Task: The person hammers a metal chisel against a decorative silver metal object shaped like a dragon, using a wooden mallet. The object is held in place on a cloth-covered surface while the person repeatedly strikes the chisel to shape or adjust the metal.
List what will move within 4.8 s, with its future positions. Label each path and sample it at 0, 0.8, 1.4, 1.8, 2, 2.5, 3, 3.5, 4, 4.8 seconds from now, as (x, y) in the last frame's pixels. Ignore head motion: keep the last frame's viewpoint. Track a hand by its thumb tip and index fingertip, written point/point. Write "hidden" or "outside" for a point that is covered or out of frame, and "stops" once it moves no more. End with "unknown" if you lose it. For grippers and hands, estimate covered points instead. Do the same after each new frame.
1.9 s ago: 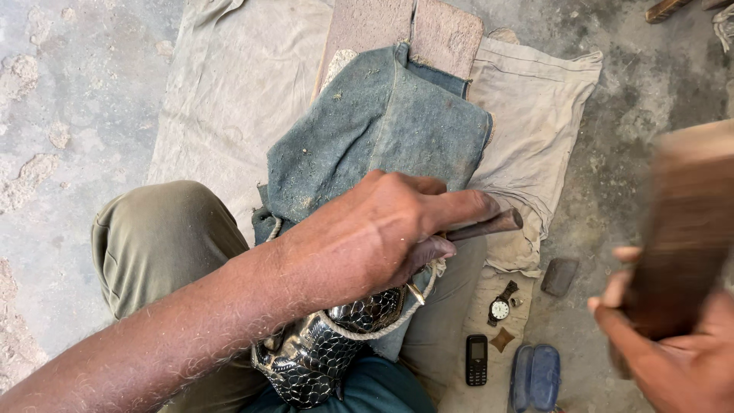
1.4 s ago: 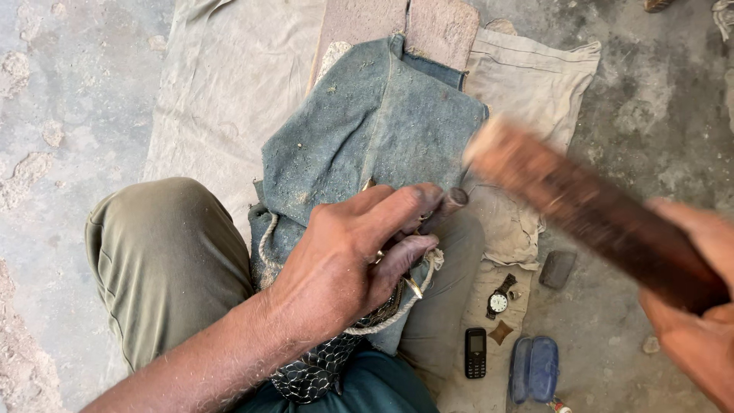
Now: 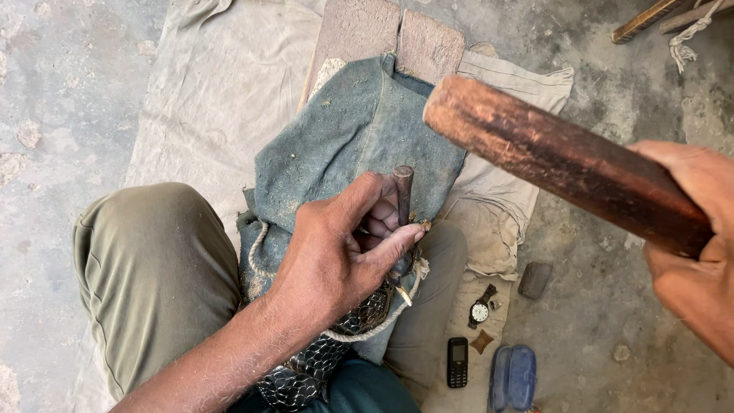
dark wooden mallet: (579, 172) (631, 185) (646, 265) (601, 309) (588, 309) (621, 330) (652, 336) (654, 348) (632, 323) (600, 289)
metal chisel: (404, 209) (443, 221) (461, 241) (463, 272) (463, 270) (453, 279) (461, 230) (467, 246) (465, 246) (465, 257)
left hand: (418, 239)/(388, 216) (437, 252)/(441, 210) (444, 266)/(474, 223) (428, 270)/(483, 251) (442, 271)/(495, 254) (437, 284)/(473, 263) (453, 259)/(485, 211) (451, 264)/(499, 228) (453, 261)/(499, 224) (437, 246)/(494, 236)
right hand: (648, 242)/(623, 174) (626, 283)/(628, 248) (595, 324)/(610, 291) (588, 329)/(601, 311) (578, 326)/(594, 316) (564, 324)/(589, 317) (569, 346)/(602, 310) (555, 356)/(579, 336) (542, 360)/(563, 338) (573, 322)/(595, 308)

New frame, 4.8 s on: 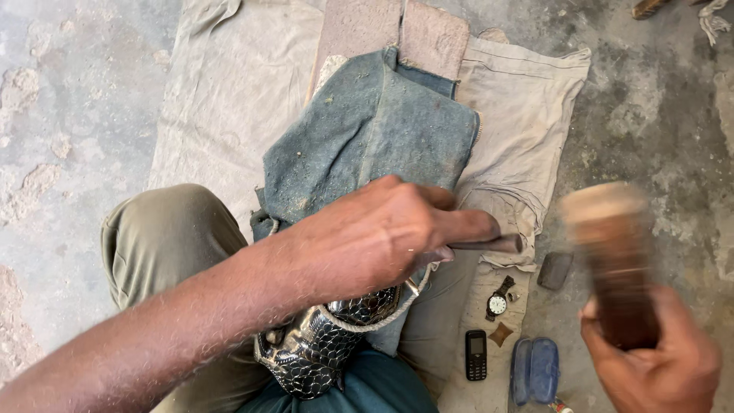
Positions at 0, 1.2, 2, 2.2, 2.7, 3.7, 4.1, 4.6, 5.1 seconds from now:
dark wooden mallet: (619, 275) (594, 208) (673, 367) (663, 348) (673, 376) (567, 315) (685, 374) (701, 348) (713, 330)
metal chisel: (473, 244) (411, 221) (482, 254) (484, 258) (478, 254) (468, 254) (460, 253) (455, 243) (447, 244)
left hand: (445, 235)/(502, 223) (425, 242)/(417, 207) (462, 255)/(522, 234) (462, 259)/(518, 240) (460, 251)/(515, 237) (442, 253)/(491, 236) (440, 270)/(474, 238) (441, 264)/(464, 236) (441, 265)/(451, 239)
right hand: (592, 309)/(615, 294) (680, 273)/(643, 214) (553, 354)/(575, 339) (551, 361)/(574, 340) (567, 354)/(587, 355) (569, 354)/(595, 333) (572, 367)/(591, 335) (592, 358)/(596, 339) (588, 349)/(614, 328)

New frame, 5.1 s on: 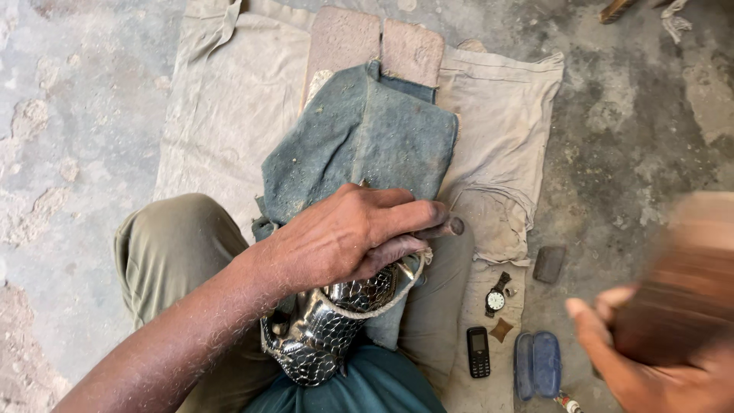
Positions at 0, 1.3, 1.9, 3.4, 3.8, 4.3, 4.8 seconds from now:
dark wooden mallet: (682, 298) (468, 311) (604, 271) (610, 202) (576, 205) (611, 189) (637, 224)
metal chisel: (431, 232) (370, 161) (444, 194) (452, 199) (438, 196) (425, 212) (419, 230)
left hand: (428, 251)/(435, 227) (381, 202)/(377, 165) (433, 219)/(457, 173) (432, 219)/(459, 180) (422, 221)/(442, 177) (415, 238)/(427, 196) (406, 250)/(416, 220)
right hand: (575, 328)/(595, 305) (450, 320)/(457, 302) (531, 323)/(550, 294) (583, 274)/(591, 231) (576, 271)/(580, 238) (588, 274)/(588, 237) (588, 281)/(589, 257)

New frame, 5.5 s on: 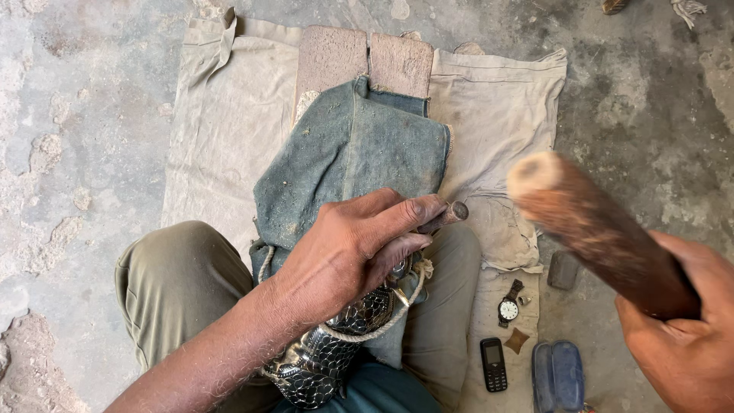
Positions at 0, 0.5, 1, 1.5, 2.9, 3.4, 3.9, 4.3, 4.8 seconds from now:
dark wooden mallet: (608, 241) (630, 195) (698, 201) (690, 195) (647, 154) (662, 167) (596, 231) (585, 246) (575, 237)
metal chisel: (438, 221) (421, 215) (431, 214) (419, 214) (418, 214) (414, 213) (428, 228) (424, 226) (423, 230)
left hand: (423, 243)/(443, 205) (421, 243)/(424, 198) (425, 242)/(432, 196) (421, 242)/(421, 191) (419, 243)/(420, 197) (418, 244)/(420, 195) (425, 255)/(432, 208) (425, 255)/(427, 209) (422, 257)/(426, 216)
right hand: (615, 281)/(629, 248) (632, 273)/(632, 231) (638, 263)/(644, 235) (637, 268)/(627, 225) (614, 257)/(613, 235) (636, 254)/(636, 223) (607, 296)/(607, 232) (599, 300)/(594, 254) (610, 282)/(614, 235)

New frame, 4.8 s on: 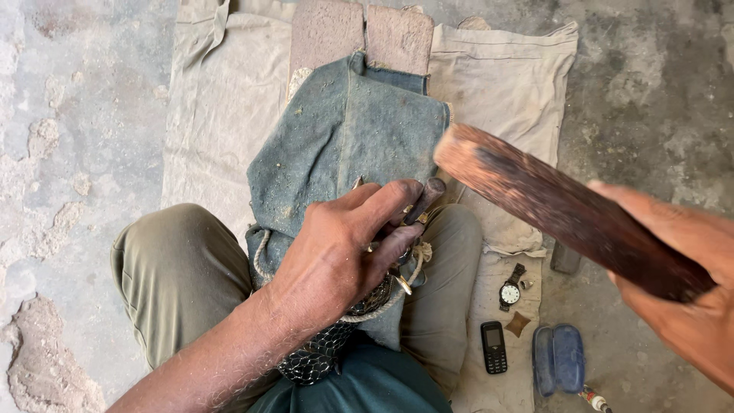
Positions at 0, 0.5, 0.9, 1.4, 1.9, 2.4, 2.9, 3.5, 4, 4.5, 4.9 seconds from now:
dark wooden mallet: (579, 216) (634, 171) (605, 204) (622, 204) (549, 248) (550, 255) (592, 253) (570, 279) (541, 306) (600, 291) (622, 273)
metal chisel: (419, 206) (415, 207) (415, 212) (408, 222) (406, 227) (414, 227) (425, 203) (454, 218) (452, 238) (443, 208) (446, 212)
left hand: (418, 234)/(422, 191) (416, 235)/(423, 193) (416, 240)/(421, 196) (411, 243)/(414, 205) (409, 247)/(414, 208) (406, 252)/(416, 215) (424, 235)/(430, 196) (433, 236)/(456, 201) (425, 248)/(459, 224) (428, 233)/(449, 196) (428, 235)/(449, 202)
right hand: (614, 260)/(620, 212) (598, 269)/(591, 205) (597, 277)/(615, 248) (568, 289)/(564, 229) (584, 288)/(601, 233) (587, 299)/(597, 229) (555, 293)/(575, 247) (522, 340)/(549, 318) (524, 336)/(540, 316) (532, 334)/(556, 314) (531, 341)/(554, 298)

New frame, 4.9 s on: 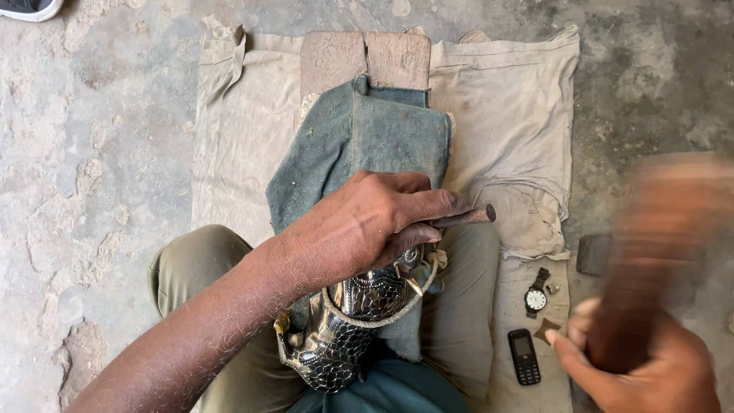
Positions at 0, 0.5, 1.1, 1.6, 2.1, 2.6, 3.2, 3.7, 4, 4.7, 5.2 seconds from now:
dark wooden mallet: (648, 270) (621, 276) (663, 318) (674, 312) (546, 275) (658, 271) (640, 216) (659, 224) (661, 226) (556, 249) (549, 262)
metal chisel: (456, 218) (455, 229) (454, 222) (449, 216) (448, 222) (445, 219) (449, 220) (442, 225) (441, 225) (443, 236) (440, 244)
left hand: (441, 241)/(458, 207) (441, 248)/(463, 211) (440, 245)/(460, 208) (439, 239)/(451, 206) (441, 238)/(460, 202) (435, 240)/(446, 203) (438, 245)/(456, 206) (433, 245)/(448, 212) (430, 245)/(446, 210) (424, 257)/(444, 223) (426, 261)/(439, 233)
right hand: (560, 346)/(579, 300) (562, 352)/(577, 328) (575, 333)/(592, 314) (591, 315)/(605, 312) (558, 339)/(575, 303) (571, 309)/(584, 286) (593, 279)/(605, 242) (589, 273)/(609, 240) (587, 282)/(601, 246) (592, 290)/(602, 248) (602, 293)/(607, 264)

